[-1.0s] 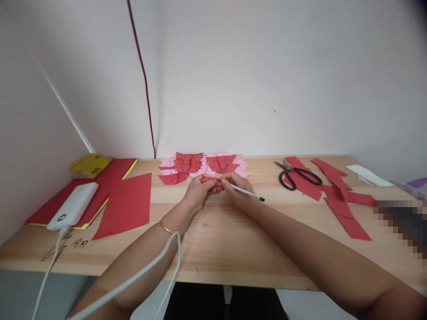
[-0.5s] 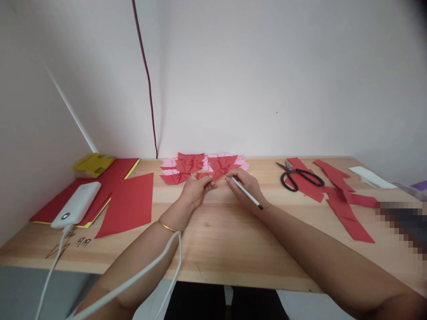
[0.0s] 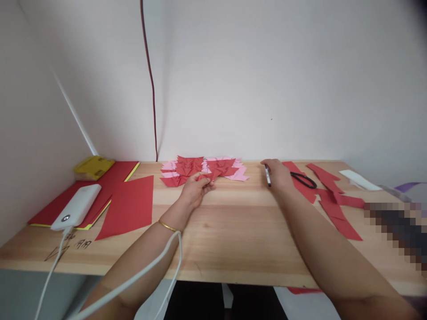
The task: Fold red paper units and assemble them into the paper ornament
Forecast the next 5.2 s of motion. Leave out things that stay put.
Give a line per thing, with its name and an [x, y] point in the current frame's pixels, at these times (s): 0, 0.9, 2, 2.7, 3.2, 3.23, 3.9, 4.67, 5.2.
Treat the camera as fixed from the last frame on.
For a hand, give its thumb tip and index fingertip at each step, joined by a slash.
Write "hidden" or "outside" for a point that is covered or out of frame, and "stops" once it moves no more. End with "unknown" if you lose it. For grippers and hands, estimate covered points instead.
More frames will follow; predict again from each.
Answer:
white pen with black tip: [268, 176] [275, 185] stops
small folded red paper unit: [206, 179] [218, 186] [222, 183] [223, 176] [222, 176] [222, 176] [221, 174] [219, 174] [224, 176]
left hand: [212, 179]/[208, 176] [222, 187]/[221, 184] [214, 179]/[213, 183] [214, 181]/[210, 174] [224, 196]/[228, 189] [224, 196]/[228, 190] [234, 206]/[227, 189] [233, 204]/[227, 186] [222, 190]/[218, 194]
right hand: [268, 168]/[260, 163] [228, 187]/[222, 185] [237, 179]/[235, 181] [233, 176]/[228, 175] [232, 176]/[232, 176] [232, 176]/[232, 176] [230, 170]/[231, 171] [227, 174]/[226, 174] [228, 201]/[224, 194]

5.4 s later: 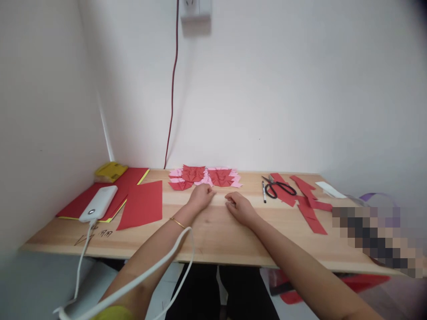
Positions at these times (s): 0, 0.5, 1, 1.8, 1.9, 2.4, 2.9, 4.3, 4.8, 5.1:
red paper sheet: [143, 204] [143, 204] [143, 204] [147, 199] [147, 198] [161, 218] [202, 225] [214, 218] [212, 214] [211, 213]
left hand: [213, 191]/[210, 195] [182, 193]/[182, 188] [176, 192]/[177, 184] unknown
right hand: [229, 204]/[226, 199] [229, 203]/[225, 203] [229, 203]/[226, 204] [229, 204]/[226, 205] [229, 204]/[227, 205] [229, 202]/[226, 200] [223, 211]/[224, 218] [232, 222]/[228, 223] [228, 212]/[229, 205] [227, 209]/[228, 205]

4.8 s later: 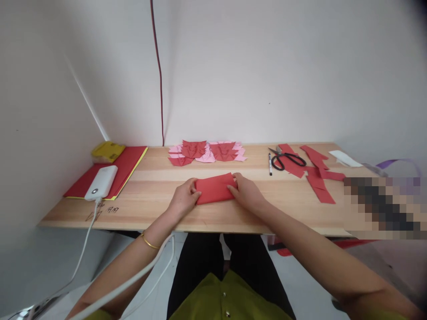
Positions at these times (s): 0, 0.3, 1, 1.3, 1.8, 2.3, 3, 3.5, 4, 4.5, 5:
red paper sheet: [214, 188] [213, 188] [217, 188] [217, 166] stops
left hand: [200, 192]/[199, 181] [197, 191]/[198, 185] [202, 192]/[198, 176] [209, 161]/[208, 160] [205, 158]/[204, 158] [206, 158]/[203, 158] [205, 159]/[204, 158] [204, 157]/[201, 159] [203, 157]/[201, 159] [203, 156]/[198, 161] [203, 156]/[197, 161]
right hand: [230, 187]/[232, 179] [229, 183]/[230, 179] [228, 182]/[232, 178] [229, 165]/[230, 161] [229, 158]/[230, 162] [230, 156]/[229, 158] [231, 155]/[233, 161] stops

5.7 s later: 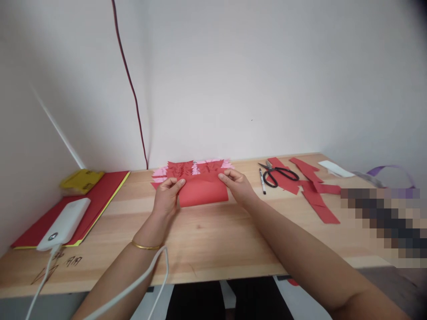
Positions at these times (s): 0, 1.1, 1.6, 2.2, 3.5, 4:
red paper sheet: [203, 190] [210, 205] stops
left hand: [186, 181]/[179, 185] [193, 198]/[189, 201] [194, 199]/[187, 198] [193, 198]/[198, 193] [203, 221]/[204, 198] [198, 224]/[202, 200]
right hand: [220, 175]/[223, 180] [223, 193]/[226, 195] [221, 193]/[216, 183] [220, 196]/[210, 198] [211, 218]/[209, 196] [218, 218]/[212, 197]

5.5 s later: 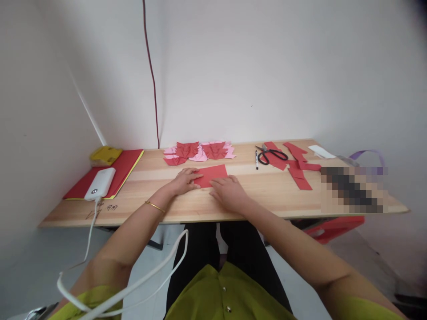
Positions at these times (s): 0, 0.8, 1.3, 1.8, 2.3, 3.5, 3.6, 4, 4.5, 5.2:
red paper sheet: [211, 175] [210, 178] [211, 170] [209, 163] [209, 164] [208, 164] [209, 164] [208, 165] [209, 167] [209, 177]
left hand: [201, 188]/[203, 175] [203, 180]/[201, 168] [200, 163]/[197, 165] [194, 157]/[193, 160] [195, 157]/[194, 158] [195, 156]/[192, 159] [195, 155]/[192, 158] [194, 155]/[192, 160] [195, 157]/[193, 161] [197, 168]/[194, 170]
right hand: [212, 192]/[212, 186] [220, 172]/[220, 164] [220, 165]/[221, 162] [221, 154]/[219, 157] [222, 152]/[220, 156] [223, 151]/[220, 153] [223, 151]/[221, 154] [222, 152]/[222, 156] [222, 154]/[224, 159] [224, 167]/[223, 166]

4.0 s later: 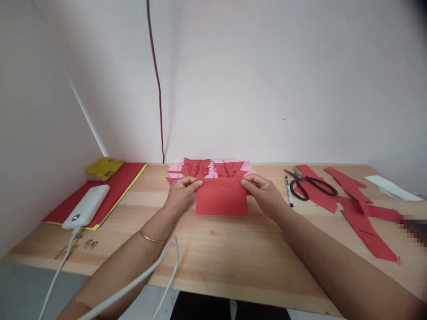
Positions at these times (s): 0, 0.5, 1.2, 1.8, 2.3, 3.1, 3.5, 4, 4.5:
red paper sheet: [222, 196] [223, 199] [222, 210] [222, 210] [225, 211] [230, 211] [227, 210] [222, 211] [222, 211]
left hand: [204, 182]/[199, 186] [204, 184]/[202, 187] [206, 195]/[202, 196] [217, 205]/[219, 196] [219, 225]/[222, 201] [221, 224]/[236, 223] [214, 226]/[219, 236] unknown
right hand: [243, 181]/[242, 186] [242, 183]/[243, 189] [242, 198]/[241, 195] [227, 212]/[231, 204] [232, 225]/[229, 201] [238, 225]/[229, 199] [238, 225]/[229, 199] [238, 226]/[229, 200] [241, 227]/[230, 200]

